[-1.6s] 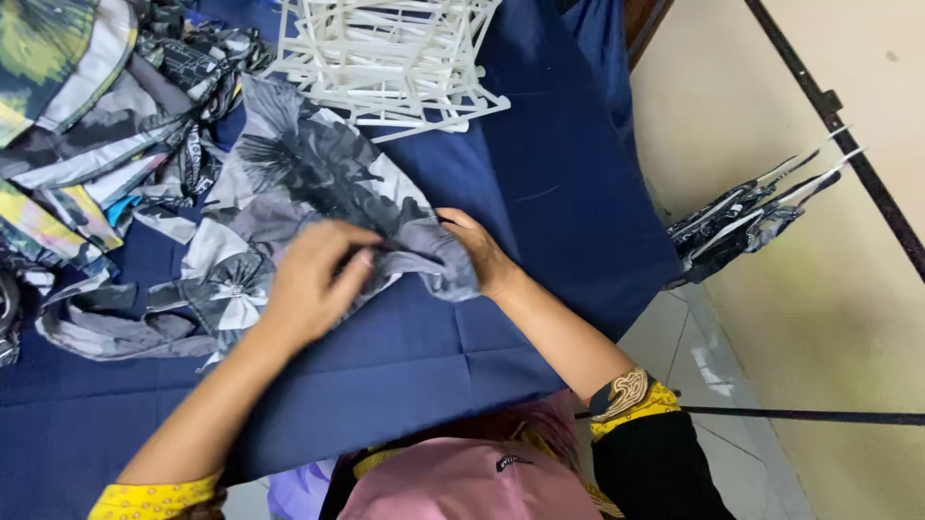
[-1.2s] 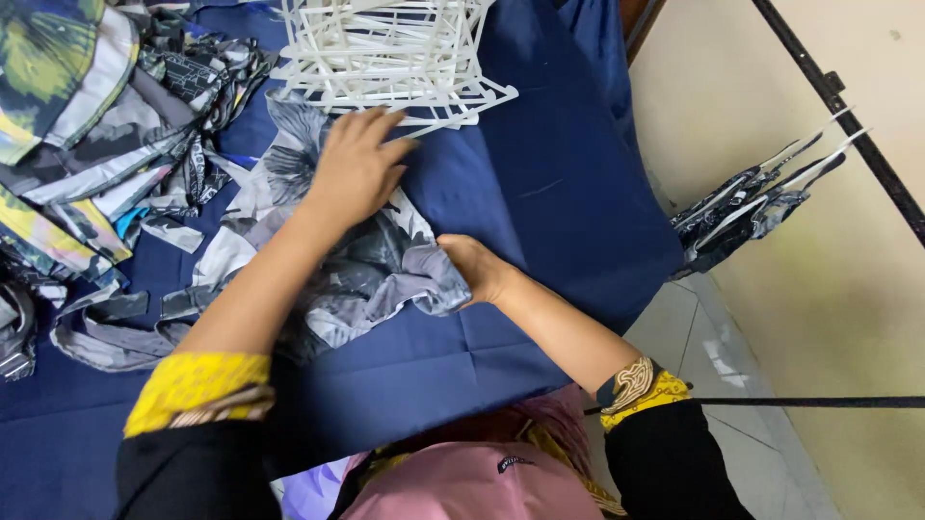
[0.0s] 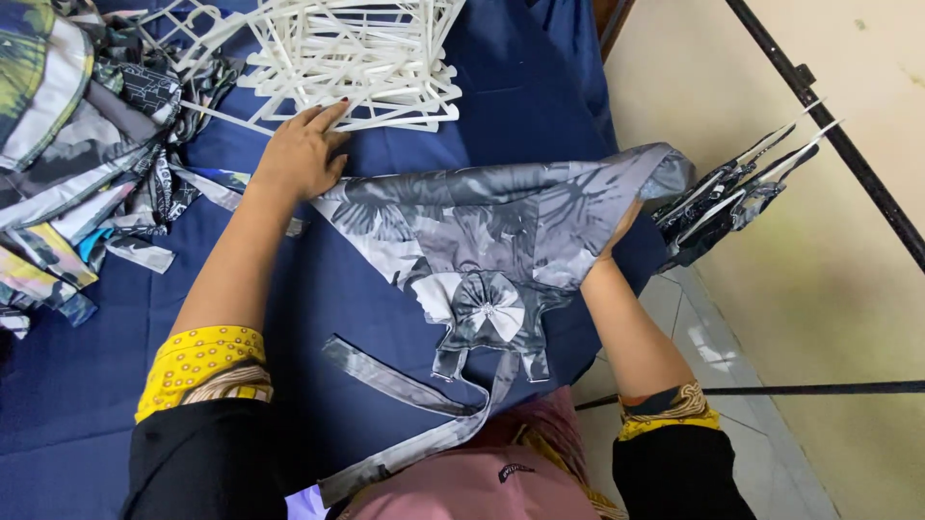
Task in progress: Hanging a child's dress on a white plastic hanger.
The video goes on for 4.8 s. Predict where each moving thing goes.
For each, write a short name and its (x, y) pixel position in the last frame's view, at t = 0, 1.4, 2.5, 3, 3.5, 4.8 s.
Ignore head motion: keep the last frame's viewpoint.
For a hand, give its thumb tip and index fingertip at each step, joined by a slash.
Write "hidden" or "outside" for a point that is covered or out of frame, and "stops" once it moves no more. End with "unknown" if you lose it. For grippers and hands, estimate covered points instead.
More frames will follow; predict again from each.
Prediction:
grey patterned child's dress: (491, 253) (436, 260) (428, 244) (411, 290) (413, 296) (418, 288)
white plastic hanger: (263, 95) (258, 136) stops
left hand: (343, 158)/(345, 137) (306, 204)/(308, 188) (408, 280)/(426, 264) (366, 228)/(364, 190) (390, 235)/(398, 222) (437, 247)/(432, 237)
right hand: (546, 184)/(547, 170) (447, 235)/(448, 219) (494, 260)/(484, 250) (478, 204)/(466, 183) (435, 231)/(429, 220) (474, 227)/(472, 222)

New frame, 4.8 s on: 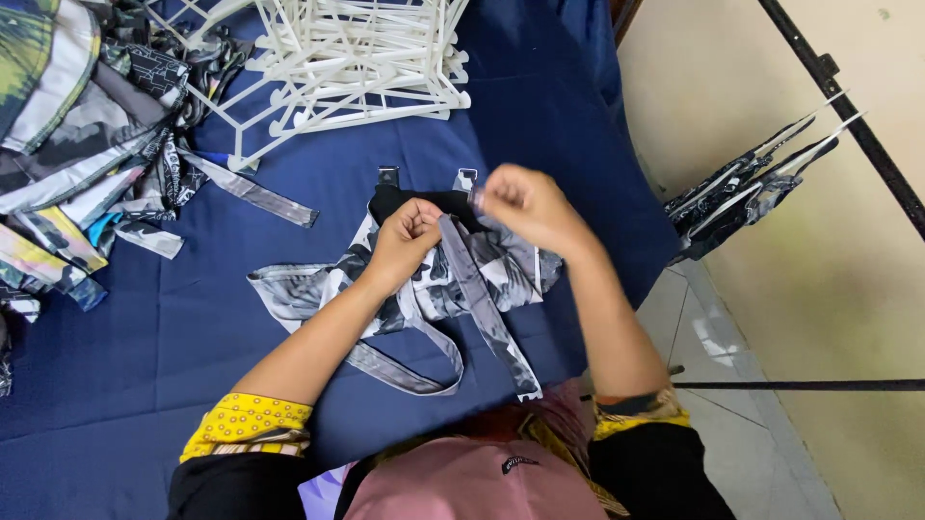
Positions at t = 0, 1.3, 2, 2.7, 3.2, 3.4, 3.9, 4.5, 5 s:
grey patterned child's dress: (426, 270) (433, 271) (433, 269) (444, 275) (445, 276) (438, 270) stops
left hand: (447, 229)/(442, 219) (466, 238)/(438, 203) (427, 201)/(445, 179) (459, 230)/(458, 248) (452, 234)/(464, 249) (433, 200)/(442, 186) (465, 179)/(469, 168) (451, 166)/(453, 153) (457, 165)/(444, 138)
right hand: (485, 208)/(484, 204) (448, 208)/(449, 204) (459, 187)/(451, 165) (443, 193)/(447, 221) (465, 132)/(460, 119) (484, 143)/(480, 134) (488, 146)/(488, 139) (486, 150)/(482, 142) (469, 174)/(470, 161)

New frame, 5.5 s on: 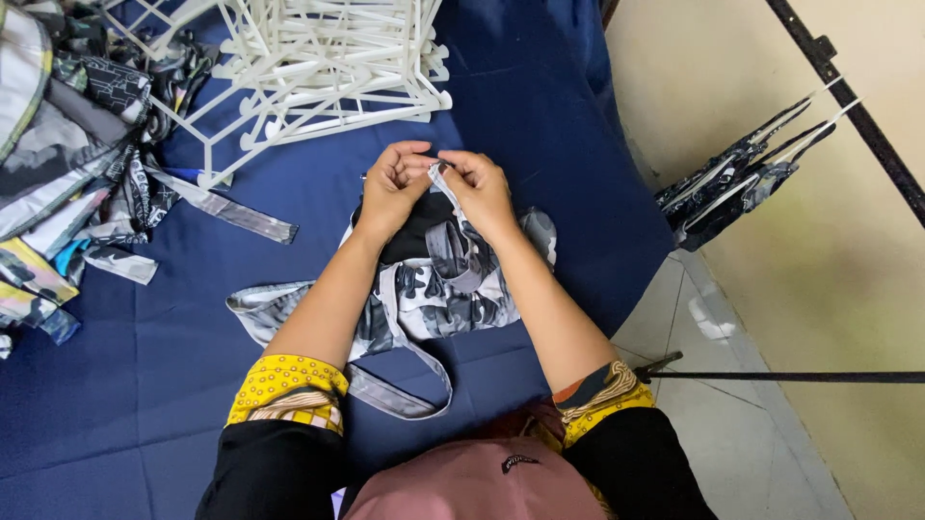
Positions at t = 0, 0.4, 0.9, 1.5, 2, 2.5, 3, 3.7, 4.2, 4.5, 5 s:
left hand: (434, 177)/(425, 146) (434, 177)/(432, 155) (434, 176)/(434, 163) (436, 188)/(438, 159) (437, 183)/(440, 162) (441, 191)/(445, 174) (446, 190)/(444, 180) (441, 182)/(436, 164) (440, 177)/(438, 170) (444, 185)/(443, 179) (443, 185)/(443, 181)
right hand: (446, 169)/(442, 159) (447, 169)/(443, 158) (448, 168)/(444, 161) (448, 166)/(444, 155) (450, 166)/(448, 153) (462, 151)/(460, 141) (460, 150)/(466, 135) (451, 155)/(456, 145) (458, 148)/(449, 127) (467, 152)/(454, 118) (465, 155)/(460, 121)

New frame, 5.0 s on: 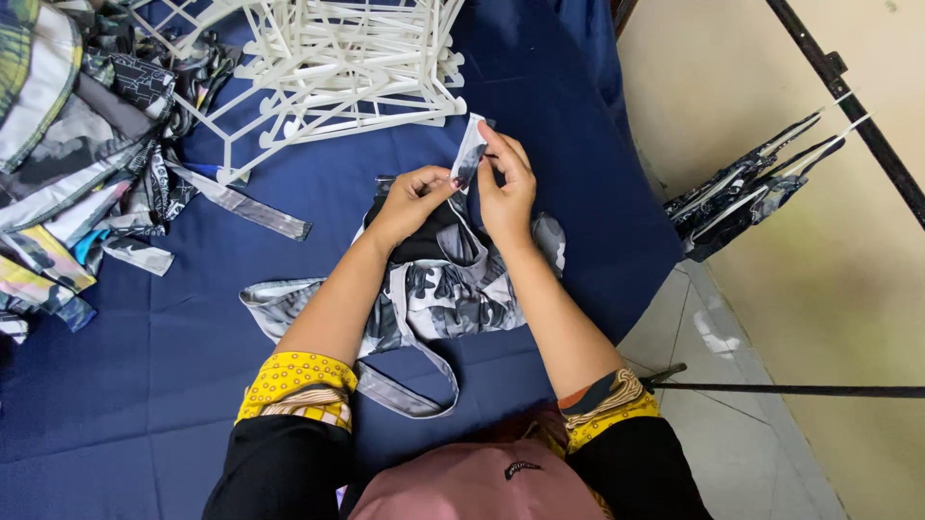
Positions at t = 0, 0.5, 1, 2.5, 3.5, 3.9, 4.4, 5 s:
left hand: (458, 188)/(459, 184) (453, 182)/(455, 174) (457, 186)/(456, 180) (447, 181)/(447, 169) (447, 184)/(450, 169) (445, 186)/(451, 169) (447, 186)/(453, 167) (446, 185)/(452, 160)
right hand: (482, 160)/(480, 126) (464, 168)/(455, 141) (468, 167)/(458, 153) (461, 171)/(455, 159) (460, 171)/(454, 165) (462, 169)/(456, 166) (460, 171)/(456, 172) (461, 172)/(462, 164)

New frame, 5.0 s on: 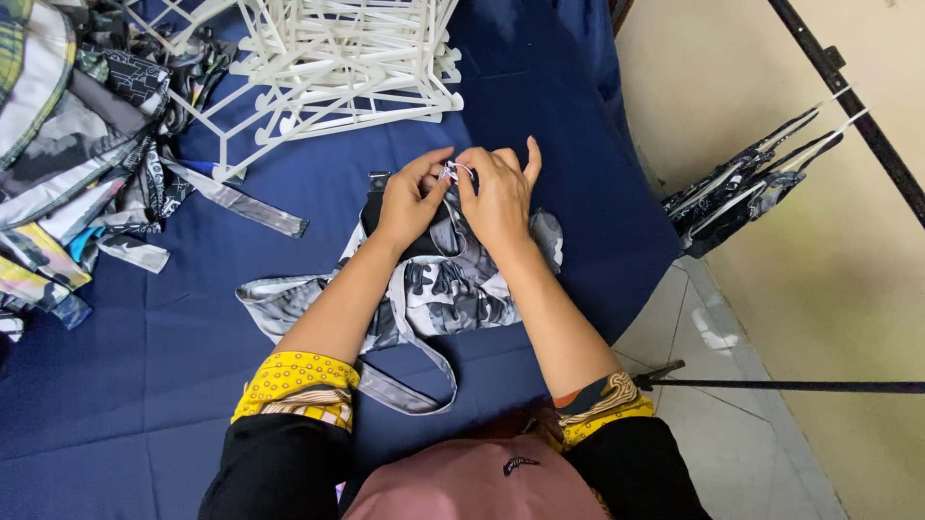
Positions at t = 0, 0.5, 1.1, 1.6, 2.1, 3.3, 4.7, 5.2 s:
left hand: (445, 183)/(452, 158) (445, 184)/(448, 166) (449, 183)/(448, 167) (447, 182)/(451, 167) (447, 186)/(458, 172) (435, 159)/(434, 132) (456, 172)/(458, 159) (458, 185)/(460, 173)
right hand: (460, 170)/(462, 162) (455, 172)/(454, 168) (459, 171)/(456, 170) (461, 175)/(460, 174) (459, 186)/(459, 170) (469, 196)/(473, 190) (470, 172)/(473, 164) (487, 156)/(488, 151)

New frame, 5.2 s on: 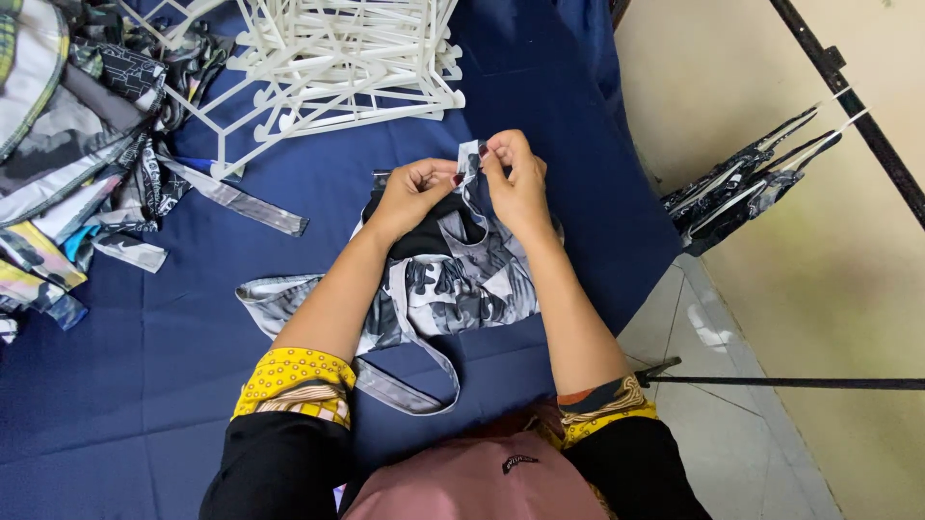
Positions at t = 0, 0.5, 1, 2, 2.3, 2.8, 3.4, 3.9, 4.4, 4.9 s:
left hand: (456, 183)/(458, 171) (453, 183)/(457, 172) (464, 193)/(464, 175) (456, 187)/(461, 171) (453, 175)/(444, 142) (451, 175)/(450, 145) (462, 198)/(463, 155) (457, 186)/(460, 158) (430, 154)/(433, 137) (431, 157)/(425, 132)
right hand: (486, 154)/(487, 149) (467, 180)/(473, 168) (469, 160)/(478, 151) (473, 163)/(475, 153) (475, 184)/(469, 162) (504, 170)/(492, 146) (474, 181)/(468, 174) (479, 154)/(477, 149) (465, 186)/(459, 154) (472, 165)/(477, 153)

